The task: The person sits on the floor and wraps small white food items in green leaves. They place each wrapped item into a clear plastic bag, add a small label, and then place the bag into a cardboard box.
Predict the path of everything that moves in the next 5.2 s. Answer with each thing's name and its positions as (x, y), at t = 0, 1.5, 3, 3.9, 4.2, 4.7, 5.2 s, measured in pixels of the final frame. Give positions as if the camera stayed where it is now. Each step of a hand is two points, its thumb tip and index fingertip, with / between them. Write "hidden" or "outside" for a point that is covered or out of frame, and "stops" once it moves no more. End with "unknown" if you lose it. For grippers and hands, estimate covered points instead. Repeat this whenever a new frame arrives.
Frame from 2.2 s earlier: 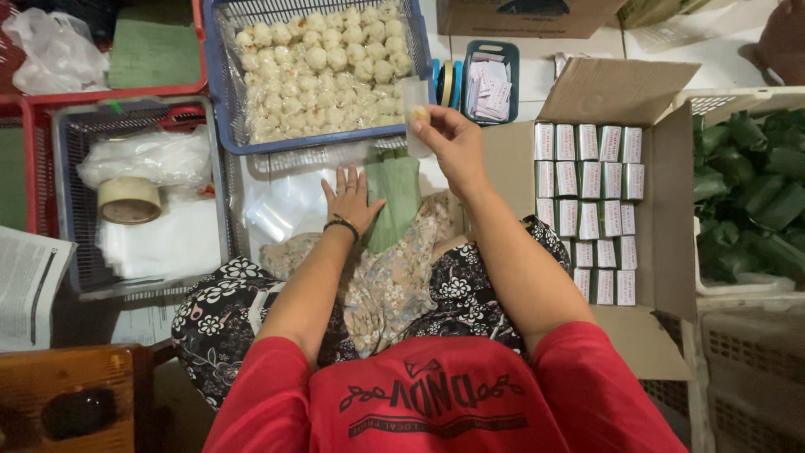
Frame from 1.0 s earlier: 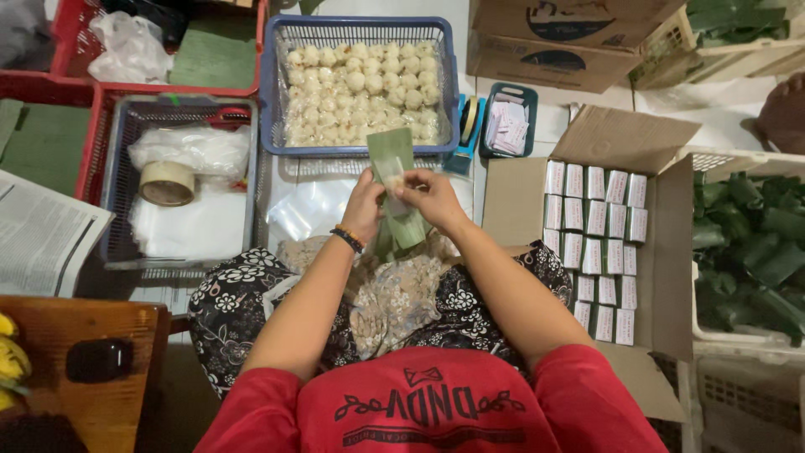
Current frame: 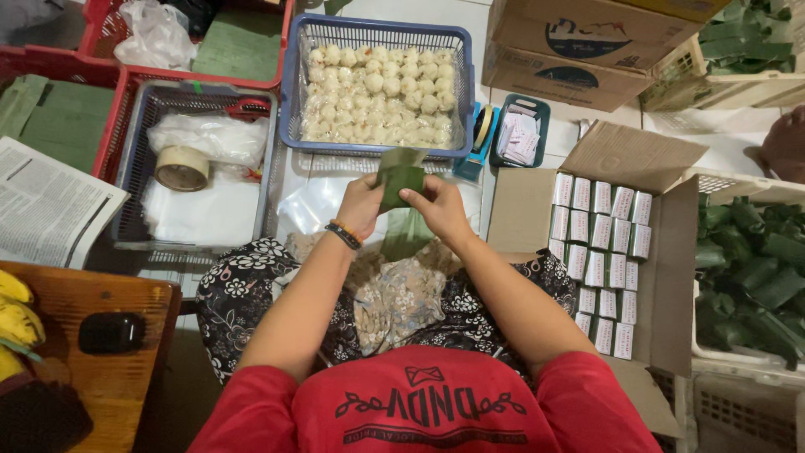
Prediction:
green leaf wrapper: (401, 181) (395, 178) (419, 185) (406, 184) (415, 169) (409, 172) (404, 177)
clear plastic bag: hidden hidden (333, 209) (361, 177) (405, 192) (407, 197) (404, 199)
left hand: (394, 180)/(400, 178) (400, 195)/(401, 187) (363, 204)/(331, 184) (363, 167)/(363, 165) (416, 188)/(410, 178) (405, 183)/(392, 158) (399, 189)/(387, 163)
right hand: (405, 194)/(406, 192) (407, 191)/(406, 180) (427, 184)/(425, 175) (413, 182)/(410, 178) (422, 178)/(420, 172) (417, 181)/(418, 172) (413, 184)/(414, 176)

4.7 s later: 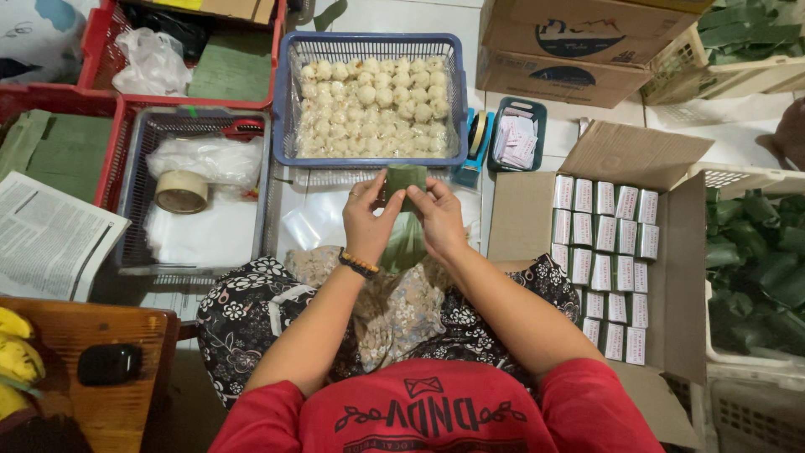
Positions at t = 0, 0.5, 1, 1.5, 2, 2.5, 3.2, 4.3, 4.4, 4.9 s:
green leaf wrapper: (405, 182) (401, 188) (392, 208) (387, 207) (391, 204) (392, 195) (395, 187) (400, 194) stops
clear plastic bag: (404, 208) (401, 210) (411, 210) (401, 205) (408, 202) (410, 192) (406, 184) (406, 194) (405, 194) (399, 198)
small printed paper label: hidden hidden hidden hidden hidden (547, 129) (412, 186) (412, 199) (411, 199) (398, 199)
left hand: (401, 194)/(387, 170) (396, 200)/(383, 175) (387, 211)/(379, 193) (383, 209)/(374, 192) (385, 206)/(375, 190) (386, 198)/(374, 182) (396, 195)/(380, 173) (399, 203)/(382, 178) (400, 206)/(382, 180) (398, 210)/(381, 183)
right hand: (414, 191)/(414, 181) (410, 194)/(411, 186) (467, 140)/(463, 139) (519, 146)/(520, 144) (519, 145)/(531, 145) (542, 120)/(552, 111) (412, 193)/(423, 172) (426, 204)/(427, 190) (426, 205)/(425, 193) (412, 211)/(414, 202)

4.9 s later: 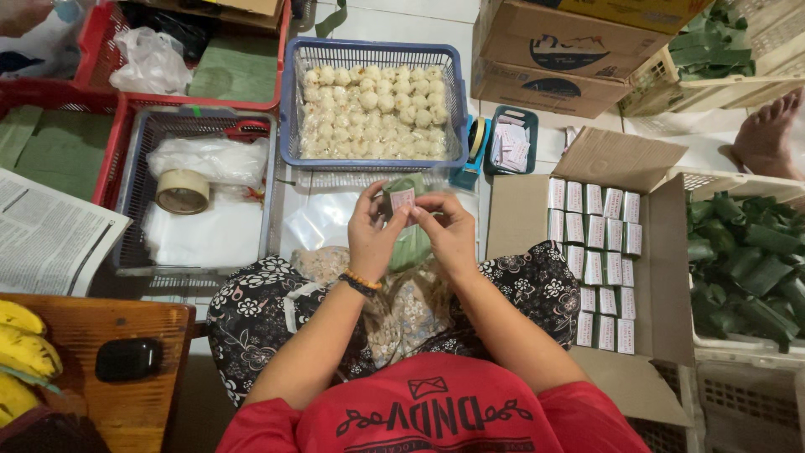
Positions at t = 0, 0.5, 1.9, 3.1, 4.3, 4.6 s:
green leaf wrapper: (401, 199) (398, 209) (400, 205) (400, 225) (391, 217) (397, 216)
clear plastic bag: (404, 199) (398, 209) (400, 205) (400, 225) (391, 217) (397, 216)
piece of clear tape: hidden hidden hidden hidden (453, 165) (421, 203)
left hand: (402, 211)/(385, 185) (394, 215)/(404, 187) (401, 218)/(391, 186) (404, 222)/(394, 217) (396, 215)/(385, 210) (401, 218)/(388, 208)
right hand: (416, 212)/(418, 204) (400, 230)/(413, 208) (417, 218)/(422, 201) (493, 147)/(489, 153) (454, 162)/(451, 164) (417, 214)/(419, 215)

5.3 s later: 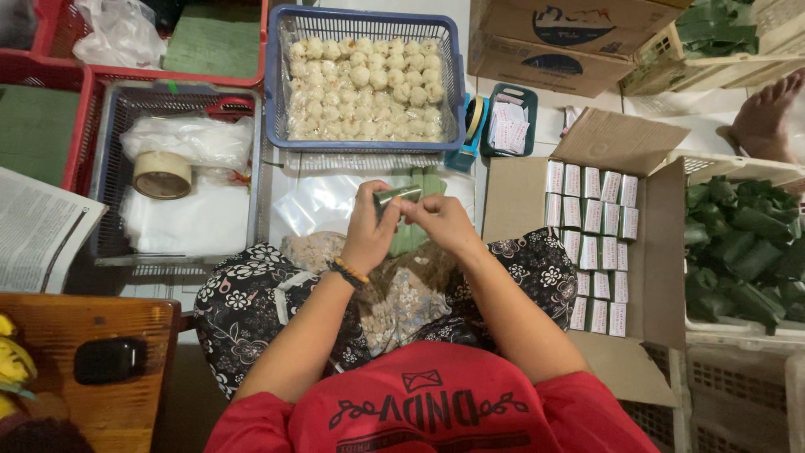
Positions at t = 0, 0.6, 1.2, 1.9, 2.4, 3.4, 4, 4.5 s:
green leaf wrapper: (398, 199) (457, 241) (536, 270) hidden hidden hidden hidden hidden
clear plastic bag: (398, 199) (457, 241) (536, 270) hidden hidden hidden hidden hidden
small printed paper label: hidden (458, 237) (532, 267) hidden hidden hidden hidden hidden
translucent plastic sheet: hidden hidden hidden hidden hidden (392, 214) outside (387, 72)
left hand: (394, 200)/(385, 188) (419, 256)/(432, 214) (444, 294)/(459, 228) outside (412, 292)/(408, 278) (377, 201)/(366, 179) (399, 219)/(392, 202) (406, 233)/(405, 217)
right hand: (403, 209)/(411, 222) (441, 255)/(441, 229) (457, 299)/(471, 287) (619, 260)/(634, 256) (452, 214)/(456, 193) (403, 183)/(387, 191) (399, 21)/outside (361, 102)/(355, 85)

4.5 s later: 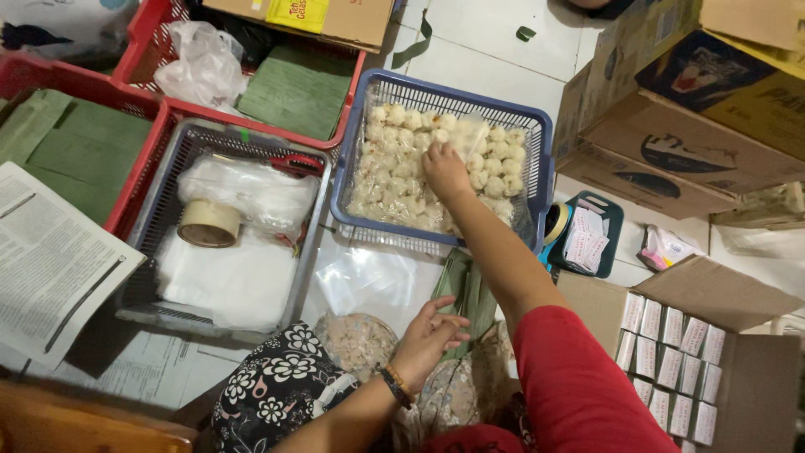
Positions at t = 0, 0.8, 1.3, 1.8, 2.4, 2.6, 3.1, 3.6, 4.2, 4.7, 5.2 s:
translucent plastic sheet: (463, 141) (435, 242) (434, 258) (420, 254) (440, 297) (436, 301) (446, 289) (452, 317) (485, 252) (506, 256) (470, 266)
white food ball: hidden (449, 215) (443, 274) (429, 271) (448, 310) (441, 313) (444, 301) (445, 321) (487, 254) (510, 258) (473, 267)
green leaf wrapper: hidden hidden hidden hidden hidden hidden hidden (527, 373) (527, 373) (507, 312) (499, 328)
left hand: (453, 323)/(452, 301) (414, 259)/(404, 238) (419, 271)/(439, 255) (418, 261)/(431, 250) (446, 295)/(451, 291) (435, 289)/(443, 287) (445, 315)/(441, 255) (445, 330)/(448, 264) (452, 243)/(468, 244) (466, 296)/(449, 285) (440, 283)/(445, 252)
right hand: (428, 164)/(426, 145) (453, 215)/(441, 198) (451, 287)/(441, 232) (445, 348)/(439, 303) (457, 288)/(474, 269) (451, 318)/(452, 304) (451, 307)/(452, 284) (454, 316)/(458, 301) (495, 277)/(503, 256) (510, 268)/(509, 250) (478, 273)/(477, 261)

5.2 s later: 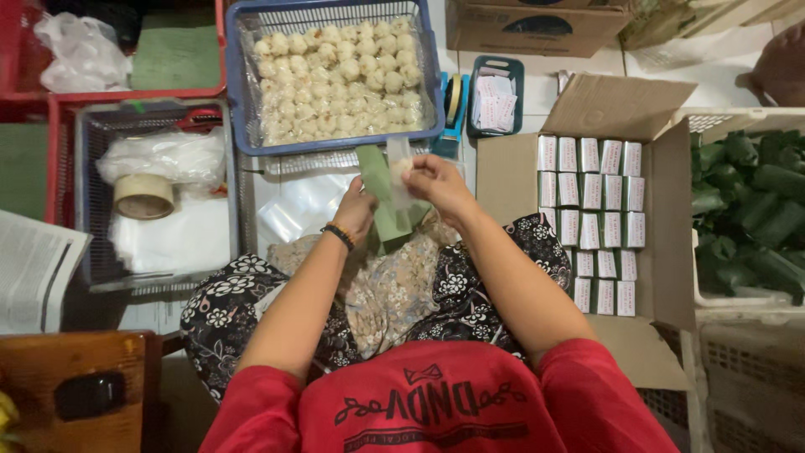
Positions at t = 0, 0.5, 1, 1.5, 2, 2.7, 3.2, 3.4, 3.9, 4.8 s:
translucent plastic sheet: (399, 170) (382, 176) (366, 179) hidden hidden hidden hidden hidden hidden hidden
white food ball: (401, 170) (383, 180) (366, 187) hidden hidden hidden hidden hidden hidden hidden
green leaf wrapper: (382, 191) (371, 192) (340, 199) (362, 187) (356, 204) (361, 191) (367, 204) (371, 192) (382, 164) (380, 179)
left hand: (381, 196)/(380, 168) (383, 178)/(387, 175) (365, 172)/(370, 168) (362, 179)/(378, 177) (368, 187)/(375, 188) (376, 189)/(385, 185) (385, 209)/(383, 197) (374, 184)/(373, 183) (341, 199)/(304, 190) (328, 167)/(320, 154)
right hand: (406, 173)/(405, 163) (388, 189)/(393, 170) (382, 211)/(367, 196) (387, 189)/(394, 191) (375, 220)/(368, 191) (389, 194)/(389, 175) (392, 202)/(385, 182) (397, 190)/(393, 175) (414, 174)/(412, 165) (395, 178)/(393, 168)

